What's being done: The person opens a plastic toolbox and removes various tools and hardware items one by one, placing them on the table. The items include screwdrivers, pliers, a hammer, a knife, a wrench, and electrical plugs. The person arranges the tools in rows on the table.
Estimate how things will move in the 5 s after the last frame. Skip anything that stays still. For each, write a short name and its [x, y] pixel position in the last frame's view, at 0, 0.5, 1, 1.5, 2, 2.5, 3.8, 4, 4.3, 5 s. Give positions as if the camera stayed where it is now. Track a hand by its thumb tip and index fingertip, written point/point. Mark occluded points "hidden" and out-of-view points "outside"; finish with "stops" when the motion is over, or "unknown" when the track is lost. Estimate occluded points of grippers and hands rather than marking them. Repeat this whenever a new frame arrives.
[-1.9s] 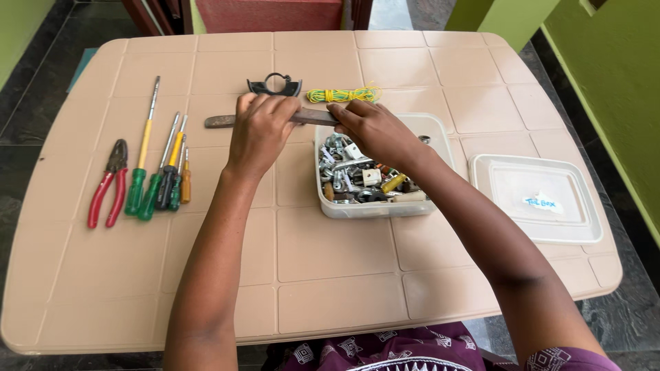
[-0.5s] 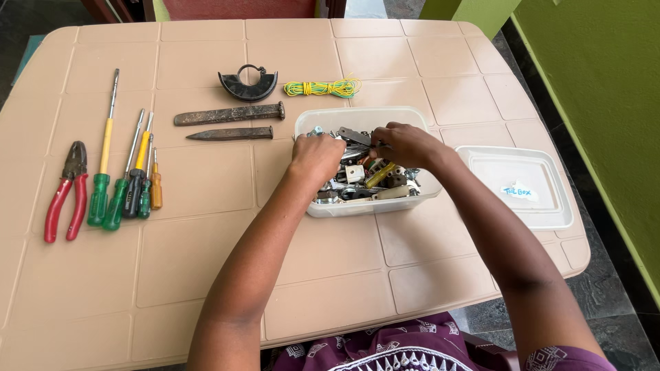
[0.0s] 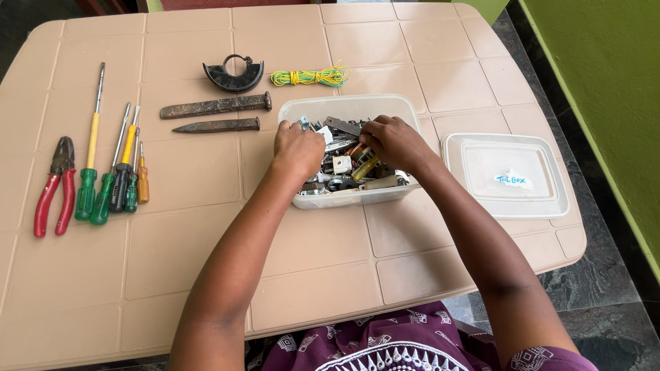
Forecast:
long ring spanner: [340, 144] [338, 128] [328, 139] [341, 119] [399, 77] [199, 126] [154, 180] stops
yellow tester screwdriver: [365, 168] [365, 168] [365, 168] [365, 168] [365, 168] [365, 168] [365, 168] [365, 168] [353, 162] [132, 154]
left hand: [309, 150]/[312, 152] [326, 109]/[307, 118] [324, 124]/[310, 124] [285, 103]/[303, 101] [317, 106]/[335, 104] [224, 207]/[196, 180] [301, 167]/[302, 157] [330, 191]/[334, 157] [335, 180]/[335, 148] [148, 167]/[138, 153]
right hand: [363, 138]/[365, 136] [358, 147]/[353, 129] [346, 160]/[344, 149] [362, 138]/[362, 138] [379, 106]/[373, 111] [196, 178]/[201, 155] [356, 140]/[353, 124] [365, 146]/[360, 139] [375, 137]/[368, 131] [193, 138]/[170, 130]

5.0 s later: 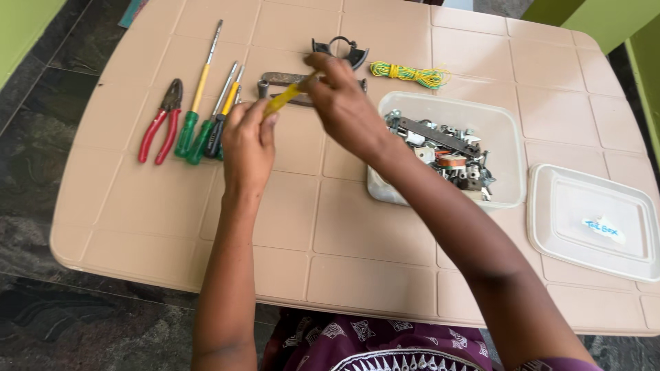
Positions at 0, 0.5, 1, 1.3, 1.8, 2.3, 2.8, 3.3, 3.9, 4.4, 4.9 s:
long ring spanner: [263, 91] [263, 91] [263, 91] [250, 143] [252, 144] [240, 146] [240, 146] [240, 146] [255, 129] [251, 167] [313, 194]
yellow tester screwdriver: [288, 95] [230, 122] [246, 124] [239, 134] stops
red-handled pliers: [165, 118] [165, 118] [165, 118] [165, 118] [165, 118] [157, 108] [150, 102] [153, 107] stops
left hand: [271, 115]/[267, 100] [244, 147]/[234, 131] [203, 144]/[185, 129] [198, 153]/[193, 131] [189, 154]/[186, 129] [163, 138]/[150, 129] [149, 126]/[126, 113] [300, 127]/[297, 109] [260, 151]/[260, 144] [251, 189]/[249, 169] [299, 204]/[302, 192]
right hand: [320, 96]/[304, 83] [245, 132]/[236, 121] [244, 135]/[243, 127] [250, 142]/[240, 133] [255, 135]/[246, 119] [271, 131]/[267, 125] [277, 131]/[275, 123] [385, 119]/[383, 106] [459, 175]/[457, 165] stops

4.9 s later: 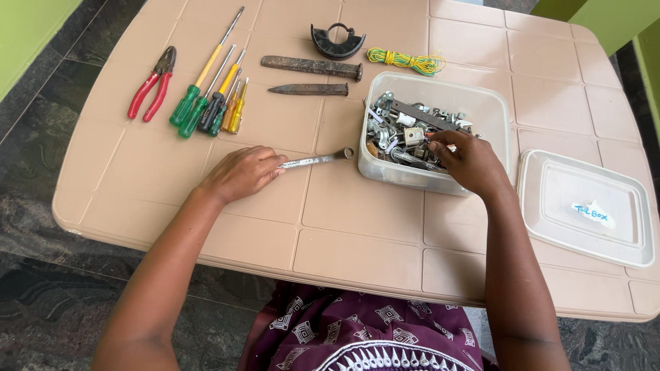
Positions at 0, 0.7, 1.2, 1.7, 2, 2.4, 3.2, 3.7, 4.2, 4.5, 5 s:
long ring spanner: [294, 163] [263, 179] [249, 175] stops
square white plug adapter: [414, 136] [414, 136] [414, 125] [414, 113] [421, 84] [405, 83] [295, 102] [296, 99] [289, 68] [418, 32] [469, 94]
round white and brown plug: hidden hidden hidden [459, 113] [455, 122] [436, 99] [314, 70] [314, 74] [316, 50] [459, 20] [490, 87]
left hand: [280, 172]/[284, 161] [265, 184]/[270, 157] [401, 153]/[414, 121] [404, 115]/[406, 106] [421, 87]/[417, 80] [402, 85]/[400, 75] [291, 97]/[289, 92] [292, 90]/[290, 87] [286, 63]/[285, 62] [412, 32]/[409, 19] [464, 82]/[461, 75]
right hand: [431, 144]/[431, 138] [429, 144]/[431, 133] [438, 153]/[431, 132] [461, 111]/[468, 107] [457, 117]/[462, 107] [439, 95]/[437, 84] [326, 72]/[323, 60] [321, 75]/[319, 63] [325, 53]/[319, 35] [465, 19]/[471, 11] [502, 89]/[503, 91]

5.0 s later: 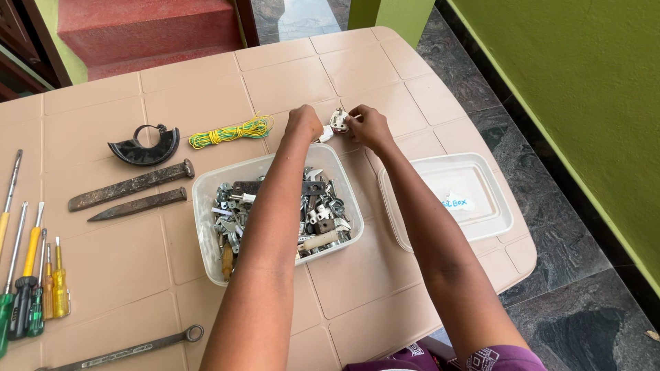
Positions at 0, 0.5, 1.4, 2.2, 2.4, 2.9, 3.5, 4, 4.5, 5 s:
white two-pin plug: [245, 198] [271, 177] [319, 137] [352, 143] stops
small white electrical connector: [323, 213] [323, 213] [323, 213] [323, 213] [320, 212] [312, 209] [303, 206] [324, 131] hidden hidden
beige cylindrical electrical part: [321, 240] [321, 240] [321, 240] [321, 240] [321, 240] [321, 240] [321, 240] [321, 240] [321, 240] [323, 222]
left hand: [314, 125]/[310, 118] [265, 201]/[264, 181] [319, 141]/[305, 142] [325, 203]/[317, 194] [324, 226]/[315, 212] [327, 227]/[318, 204] [306, 217]/[304, 186] [319, 132]/[316, 127] [329, 129]/[324, 125] [257, 252]/[275, 237]
right hand: [349, 119]/[352, 119] [293, 173]/[292, 166] [321, 151]/[318, 141] [339, 177]/[337, 174] [334, 210]/[333, 209] [327, 209]/[320, 201] [321, 191]/[308, 176] [335, 143]/[332, 122] [354, 133]/[363, 114] [308, 256]/[300, 262]

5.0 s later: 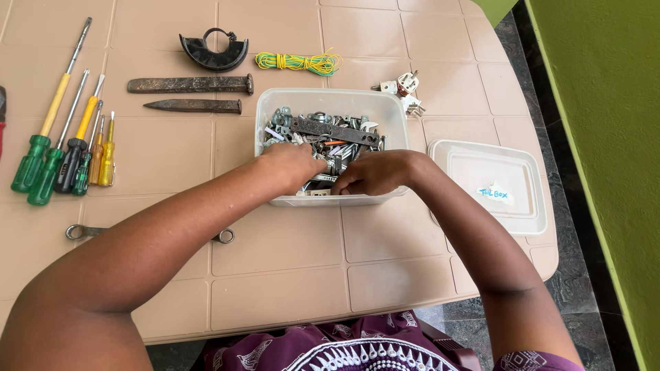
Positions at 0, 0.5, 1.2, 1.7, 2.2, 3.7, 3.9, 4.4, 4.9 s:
beige cylindrical electrical part: [365, 171] [368, 156] [374, 114] [417, 99] [416, 92] stops
flat cream electrical part: [321, 192] [321, 192] [335, 163] [346, 141] [431, 84] [419, 105] stops
silver open-ended wrench: [348, 168] [348, 168] [348, 168] [348, 168] [348, 168] [314, 138] [299, 123] [157, 124] [171, 158]
left hand: [295, 179]/[314, 171] [312, 166]/[314, 153] [329, 192]/[331, 186] [359, 142]/[348, 133] [407, 95]/[404, 90] [304, 132]/[302, 123] [286, 94]/[290, 93] [179, 115]/[187, 106] [138, 152]/[130, 134]
right hand: [347, 193]/[335, 199] [373, 152]/[362, 135] [377, 114]/[371, 95] [432, 86]/[432, 70] [435, 77]/[433, 75] [335, 158]/[341, 148] [324, 142]/[337, 140] [200, 164]/[171, 114] [209, 171]/[188, 152]

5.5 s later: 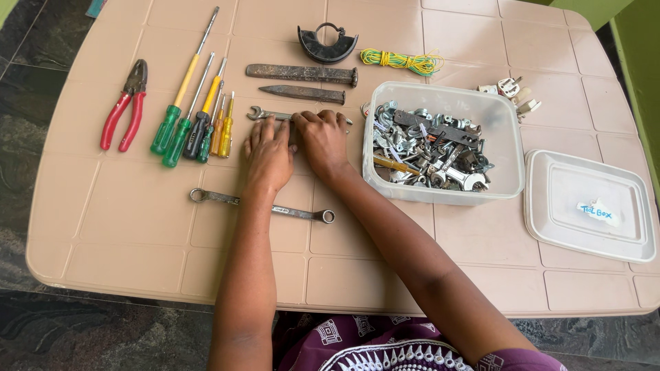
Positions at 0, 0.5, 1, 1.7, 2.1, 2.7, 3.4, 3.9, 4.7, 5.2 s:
silver open-ended wrench: [295, 117] [305, 122] [305, 122] [305, 122] [305, 122] [304, 128] [312, 123] stops
short amber screwdriver handle: [393, 165] [393, 165] [421, 147] [244, 120] [250, 117] [247, 128] stops
flat dark metal strip: [436, 128] [436, 128] [436, 128] [436, 128] [436, 128] [436, 128] [436, 128] [436, 128] [467, 121] [474, 131]
left hand: [292, 148]/[284, 123] [297, 138]/[290, 109] [406, 148]/[411, 144] [242, 134]/[232, 129] [252, 132]/[237, 123] [294, 147]/[287, 125] [399, 138]/[401, 129] [403, 188]/[415, 183] [424, 125]/[444, 108] [401, 125]/[415, 128]
right hand: [304, 134]/[296, 116] [341, 137]/[317, 118] [429, 148]/[428, 146] [269, 167]/[262, 148] [290, 158]/[286, 145] [304, 150]/[304, 126] [448, 161]/[442, 132] [450, 190]/[436, 150] [449, 158]/[459, 123] [472, 138]/[476, 130]

